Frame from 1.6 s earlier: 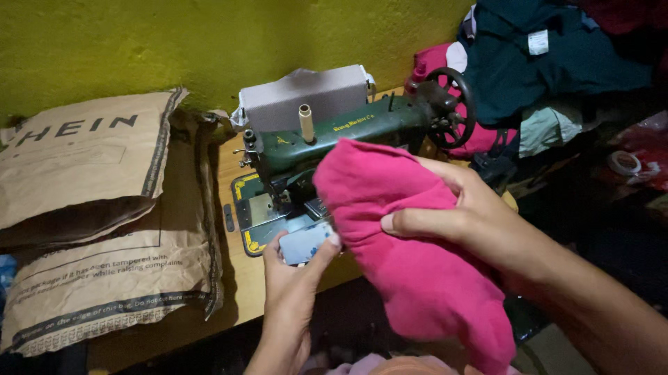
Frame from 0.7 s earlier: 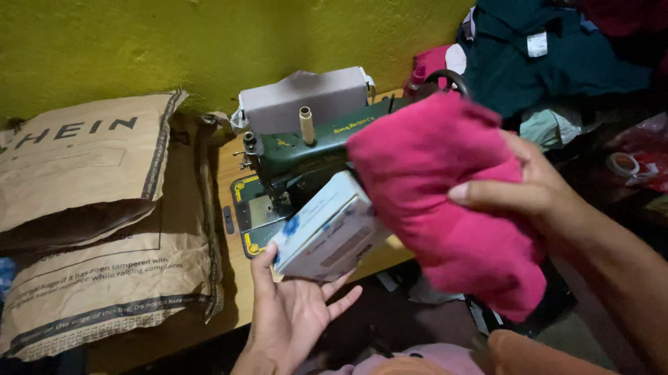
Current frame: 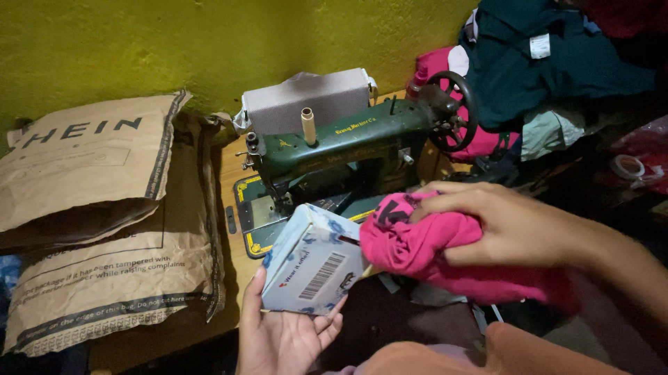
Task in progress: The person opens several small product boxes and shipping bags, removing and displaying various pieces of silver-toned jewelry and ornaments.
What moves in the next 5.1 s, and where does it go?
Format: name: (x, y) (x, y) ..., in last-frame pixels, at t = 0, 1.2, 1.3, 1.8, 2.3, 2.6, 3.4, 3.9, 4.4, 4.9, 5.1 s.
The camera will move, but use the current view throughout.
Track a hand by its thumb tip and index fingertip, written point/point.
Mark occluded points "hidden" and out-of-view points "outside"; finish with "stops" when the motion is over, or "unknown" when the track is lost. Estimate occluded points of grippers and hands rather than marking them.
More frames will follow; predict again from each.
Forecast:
pink cloth: (438, 245) (445, 212) (441, 212) (440, 207) (434, 220) (434, 254) (418, 229) (405, 251) (403, 296) (415, 213) (371, 227)
small light blue floral box: (313, 262) (344, 243) (342, 238) (329, 218) (331, 218) (310, 224) (310, 230) (316, 224) (308, 206) (344, 233) (335, 250)
left hand: (257, 270)/(316, 255) (306, 246)/(318, 246) (302, 245)/(318, 243) (283, 229)/(312, 231) (289, 229)/(312, 237) (273, 231)/(306, 239) (289, 239)/(315, 237) (310, 239)/(335, 237) (294, 224)/(308, 225) (325, 230)/(311, 230) (312, 238)/(304, 238)
right hand: (453, 258)/(419, 214) (434, 186)/(422, 154) (422, 190)/(412, 148) (447, 170)/(425, 162) (430, 206)/(418, 165) (425, 258)/(410, 209) (411, 234)/(406, 188) (400, 271)/(405, 224) (417, 303)/(393, 250) (397, 210)/(396, 163) (379, 252)/(369, 197)

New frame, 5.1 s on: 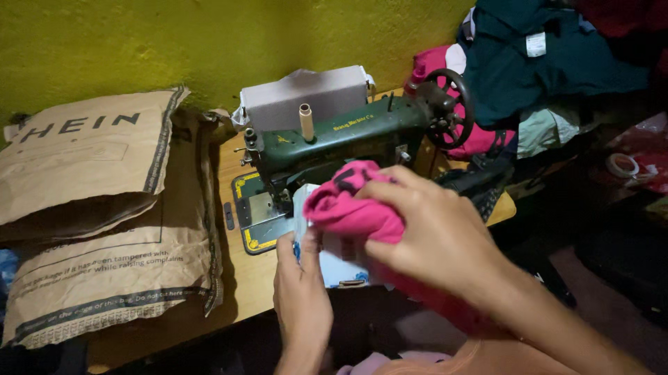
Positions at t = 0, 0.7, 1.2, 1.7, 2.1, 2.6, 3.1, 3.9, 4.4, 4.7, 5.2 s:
pink cloth: (367, 224) (408, 271) (379, 230) (399, 288) (505, 254) (489, 205) (462, 218) (346, 240) (324, 246) (333, 280) (361, 232)
small light blue floral box: (332, 248) (313, 235) (328, 257) (340, 222) (366, 211) (346, 233) (351, 251) (333, 267) (330, 276) (342, 239) (338, 256)
left hand: (308, 237)/(301, 237) (284, 234)/(296, 248) (345, 286)/(319, 237) (332, 261)/(326, 216) (333, 242)/(358, 203) (328, 258)/(341, 237) (350, 300)/(337, 247) (351, 288)/(301, 228) (351, 285)/(302, 233) (346, 277)/(296, 230) (350, 287)/(301, 231)
right hand: (375, 249)/(365, 194) (405, 270)/(378, 227) (375, 246)/(373, 199) (399, 298)/(394, 251) (513, 233)/(515, 200) (496, 183)/(493, 152) (455, 197)/(448, 174) (348, 259)/(338, 211) (337, 272)/(321, 230) (357, 305)/(328, 264) (349, 231)/(345, 198)

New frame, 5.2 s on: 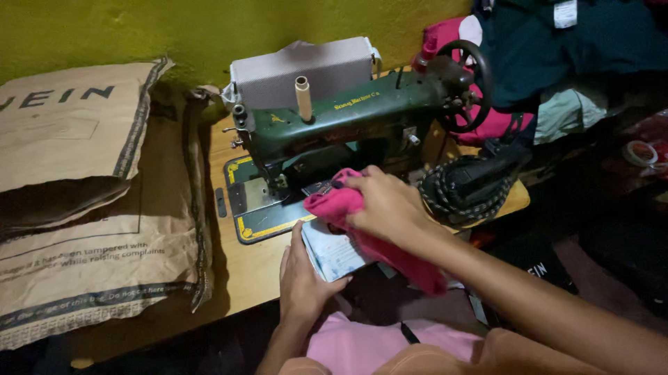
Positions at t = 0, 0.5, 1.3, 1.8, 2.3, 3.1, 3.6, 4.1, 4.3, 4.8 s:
pink cloth: (360, 224) (309, 241) (403, 264) (320, 239) (372, 216) (375, 225) (311, 244) (369, 277) (414, 265) (490, 264)
small light blue floral box: (336, 248) (353, 218) (338, 241) (338, 243) (339, 246) (332, 247) (354, 212) (335, 239) (341, 241) (341, 238)
left hand: (347, 280)/(297, 221) (338, 267)/(326, 250) (350, 273)/(295, 219) (345, 282)/(307, 246) (348, 278)/(296, 217) (348, 277)/(294, 220) (347, 278)/(331, 255) (351, 278)/(296, 218) (348, 283)/(296, 218) (343, 279)/(296, 210)
right hand: (347, 222)/(344, 187) (320, 269)/(298, 235) (406, 277)/(374, 250) (334, 257)/(303, 246) (388, 231)/(356, 204) (363, 228)/(359, 194) (326, 266)/(304, 240) (389, 297)/(363, 273) (426, 283)/(395, 251) (468, 258)/(449, 229)

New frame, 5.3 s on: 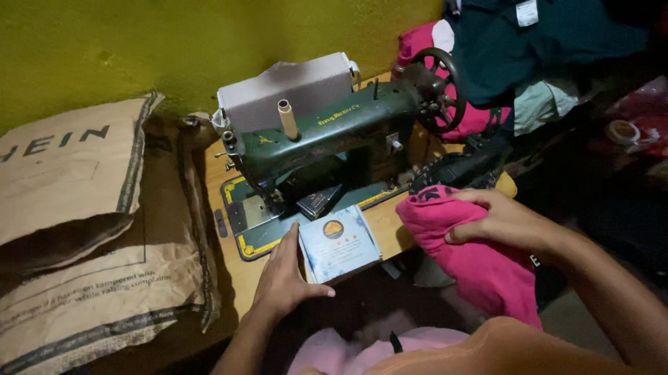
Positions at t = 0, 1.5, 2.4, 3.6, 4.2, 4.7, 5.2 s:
pink cloth: (470, 250) (316, 254) (324, 299) (371, 246) (387, 282) (524, 143) (487, 140)
small light blue floral box: (338, 246) (306, 258) (323, 239) (323, 229) (327, 229) (318, 247) (319, 249)
left hand: (331, 298)/(292, 219) (316, 293)/(287, 226) (309, 272)/(283, 224) (335, 249)/(293, 244) (342, 255)/(290, 245) (318, 294)/(277, 230) (317, 297)/(276, 231)
right hand: (445, 236)/(439, 217) (311, 242)/(323, 210) (312, 303)/(306, 277) (375, 219)/(373, 202) (392, 261)/(385, 245) (523, 121)/(535, 111) (457, 125)/(458, 83)

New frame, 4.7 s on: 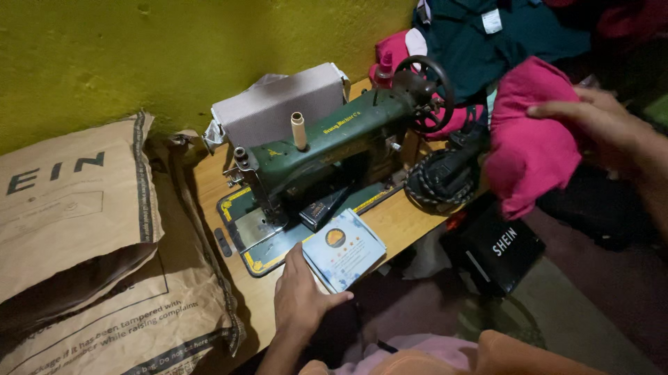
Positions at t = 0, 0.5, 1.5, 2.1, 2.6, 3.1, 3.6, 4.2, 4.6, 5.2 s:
pink cloth: (532, 135) (489, 134) stops
small light blue floral box: (343, 251) (344, 252) (359, 247) (343, 267) (345, 265) (347, 272) (347, 264) (339, 252) (344, 252) (348, 244)
left hand: (350, 299)/(298, 239) (350, 302)/(296, 240) (325, 246)/(326, 259) (338, 294)/(297, 252) (355, 310)/(303, 243) (342, 283)/(289, 252) (318, 270)/(295, 246) (300, 245)/(304, 244) (306, 239)/(314, 250) (310, 218)/(289, 231)
right hand: (531, 115)/(534, 106) (457, 122)/(454, 82) (391, 244)/(377, 212) (391, 281)/(382, 258) (389, 285)/(381, 261) (396, 289)/(389, 273) (379, 217)/(375, 210) (384, 222)/(373, 211) (395, 263)/(383, 253) (394, 259)/(384, 240)

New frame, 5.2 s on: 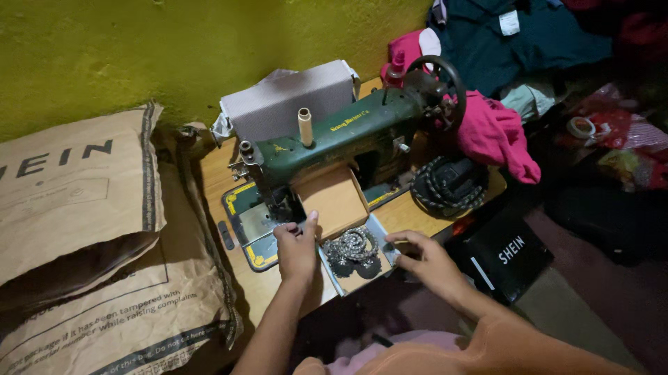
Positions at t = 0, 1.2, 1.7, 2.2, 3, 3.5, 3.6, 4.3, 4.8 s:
silver cuff bangle: (358, 244) (378, 232) (376, 237) (369, 255) (363, 243) (360, 247) (359, 248) (355, 257) hidden
ornate silver bracelet: (344, 250) (365, 242) (367, 234) (363, 253) (329, 264) (312, 270) (306, 258) (290, 263) (289, 267)
left hand: (314, 214)/(292, 226) (334, 252)/(347, 258) (328, 229)/(349, 236) (348, 234)/(343, 228) (330, 250)/(321, 223) (308, 246)/(300, 223) (305, 242)/(296, 223) (298, 249)/(290, 228) (297, 249)/(289, 231)
right hand: (395, 260)/(386, 240) (400, 212)/(388, 218) (393, 229)/(387, 229) (385, 282)/(381, 276) (383, 261)/(373, 263) (384, 246)/(372, 242) (380, 247)/(370, 239) (364, 255)/(357, 241) (373, 246)/(368, 237)

